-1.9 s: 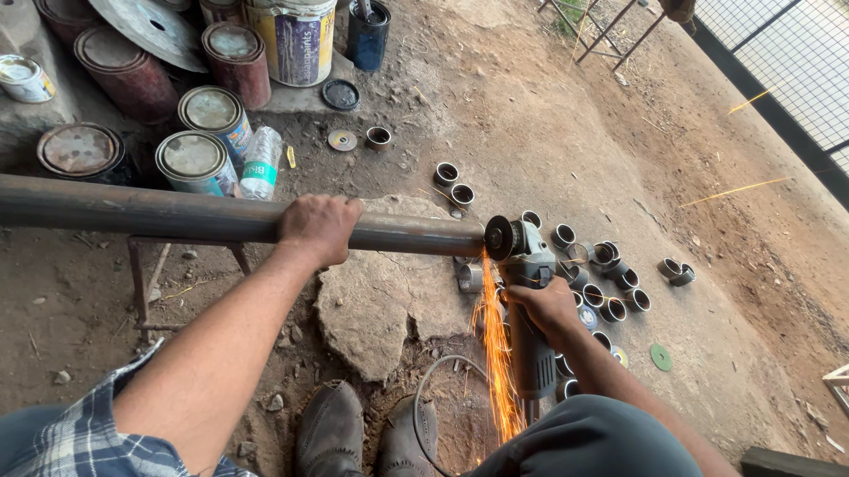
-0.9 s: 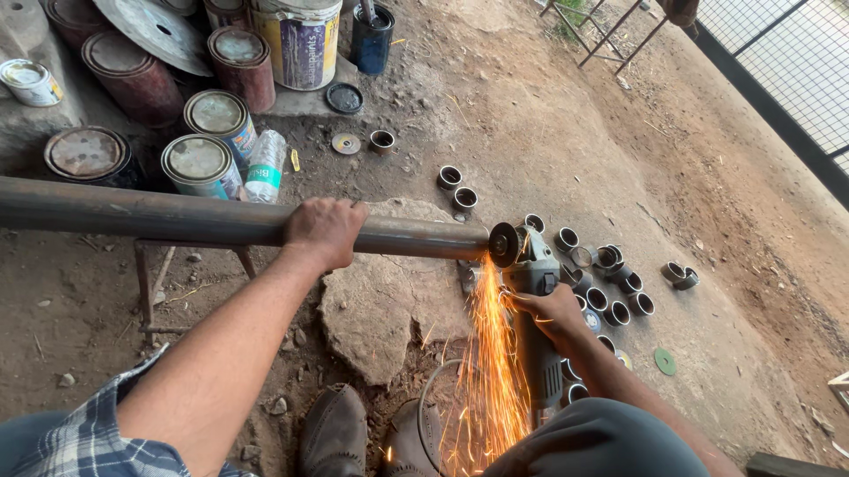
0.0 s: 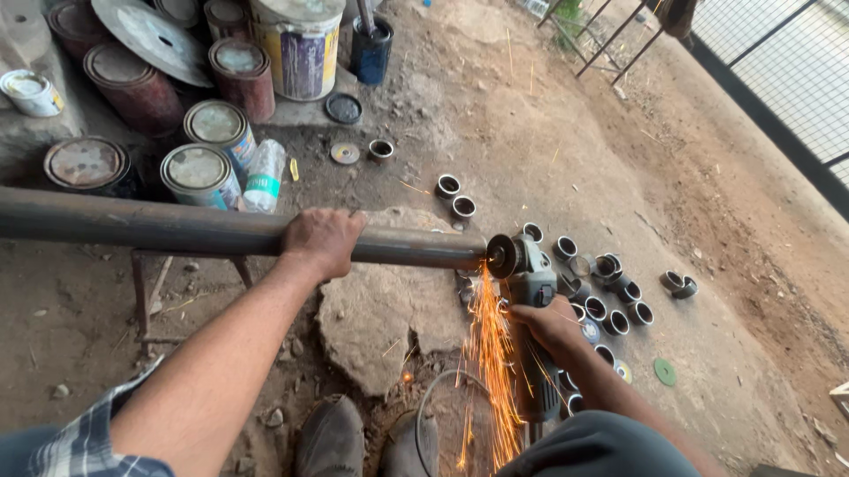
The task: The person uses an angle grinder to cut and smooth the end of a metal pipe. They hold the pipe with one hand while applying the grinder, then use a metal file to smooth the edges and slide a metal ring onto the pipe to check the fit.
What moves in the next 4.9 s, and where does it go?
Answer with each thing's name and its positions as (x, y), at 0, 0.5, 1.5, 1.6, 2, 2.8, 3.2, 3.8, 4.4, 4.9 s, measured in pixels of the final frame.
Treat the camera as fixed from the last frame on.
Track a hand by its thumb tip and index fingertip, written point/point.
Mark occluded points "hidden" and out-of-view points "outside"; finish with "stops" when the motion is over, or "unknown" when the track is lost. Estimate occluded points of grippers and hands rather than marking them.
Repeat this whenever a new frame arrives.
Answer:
left hand: (335, 246)/(349, 230) (334, 249)/(349, 229) (339, 260)/(355, 231) (341, 248)/(360, 228) (343, 235)/(358, 231) (344, 235)/(354, 230) (344, 240)/(357, 231) (344, 238)/(353, 233) (342, 240)/(353, 236) (350, 254)/(361, 232)

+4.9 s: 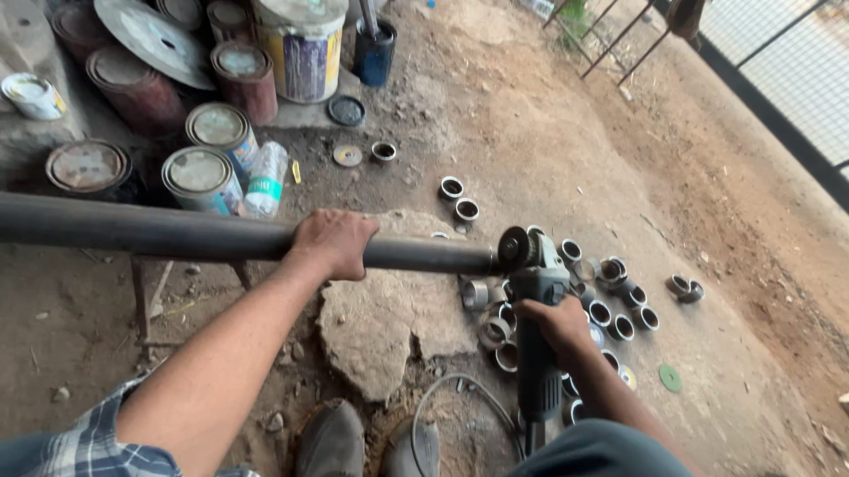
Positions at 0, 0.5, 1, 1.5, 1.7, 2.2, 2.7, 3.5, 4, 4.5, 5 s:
left hand: (351, 259)/(362, 237) (352, 246)/(361, 237) (352, 243)/(361, 235) (353, 242)/(361, 235) (354, 241)/(361, 234) (354, 241)/(361, 234) (353, 242)/(362, 233) (352, 265)/(365, 244) (360, 243)/(369, 237) stops

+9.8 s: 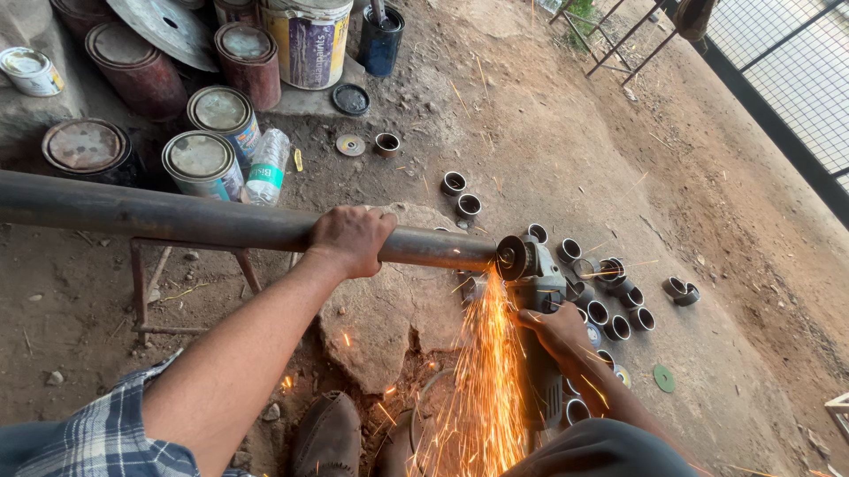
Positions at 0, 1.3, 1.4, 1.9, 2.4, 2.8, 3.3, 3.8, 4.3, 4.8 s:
left hand: (370, 258)/(380, 227) (369, 263)/(379, 237) (369, 260)/(380, 236) (374, 241)/(384, 228) stops

